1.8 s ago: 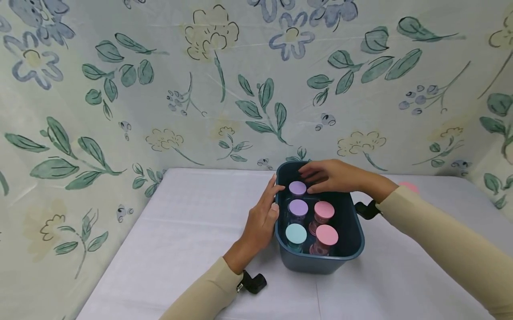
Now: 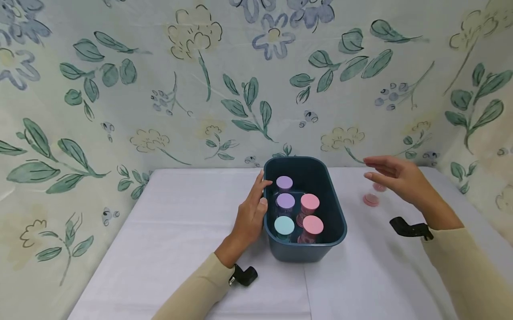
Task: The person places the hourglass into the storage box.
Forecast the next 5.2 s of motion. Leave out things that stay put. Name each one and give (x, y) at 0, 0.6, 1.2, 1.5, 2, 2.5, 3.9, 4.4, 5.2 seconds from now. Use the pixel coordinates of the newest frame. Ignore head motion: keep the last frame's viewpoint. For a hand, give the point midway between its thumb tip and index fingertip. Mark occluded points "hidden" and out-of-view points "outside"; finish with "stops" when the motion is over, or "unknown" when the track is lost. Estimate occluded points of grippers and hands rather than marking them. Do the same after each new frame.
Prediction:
pink hourglass: (375, 193) (375, 193) (375, 193) (375, 193) (379, 191) (379, 191) (377, 183) (375, 179) (365, 176)
right hand: (370, 169) (388, 166) (401, 168) (399, 170) (393, 174) (390, 179) (390, 169) (388, 164) (379, 163)

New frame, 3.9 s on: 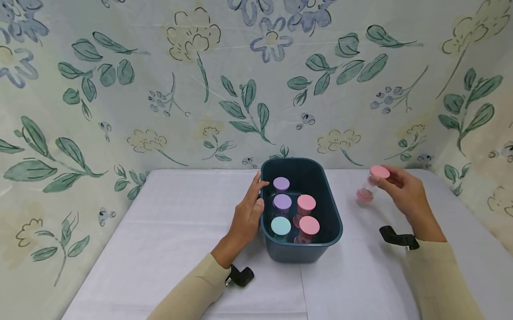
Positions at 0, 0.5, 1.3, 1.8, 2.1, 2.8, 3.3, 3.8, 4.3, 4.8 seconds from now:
pink hourglass: (372, 184) (371, 180) (363, 178) (349, 175) (347, 171) (340, 165) (329, 161) (311, 163) (304, 172) (301, 177)
right hand: (385, 171) (383, 166) (374, 165) (360, 162) (358, 158) (352, 151) (340, 146) (320, 151) (311, 161) (306, 169)

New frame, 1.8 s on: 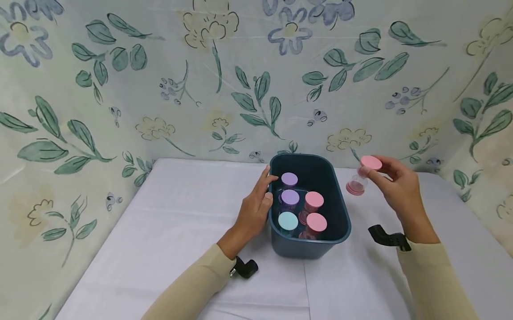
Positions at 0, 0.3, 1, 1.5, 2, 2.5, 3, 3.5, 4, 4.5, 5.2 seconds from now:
pink hourglass: (363, 175) (361, 171) (356, 164) (346, 160) (328, 160) (318, 170) (314, 174) (310, 179) (308, 184) stops
right hand: (373, 162) (371, 158) (367, 151) (355, 145) (334, 149) (323, 159) (318, 166) (315, 171) (314, 178) stops

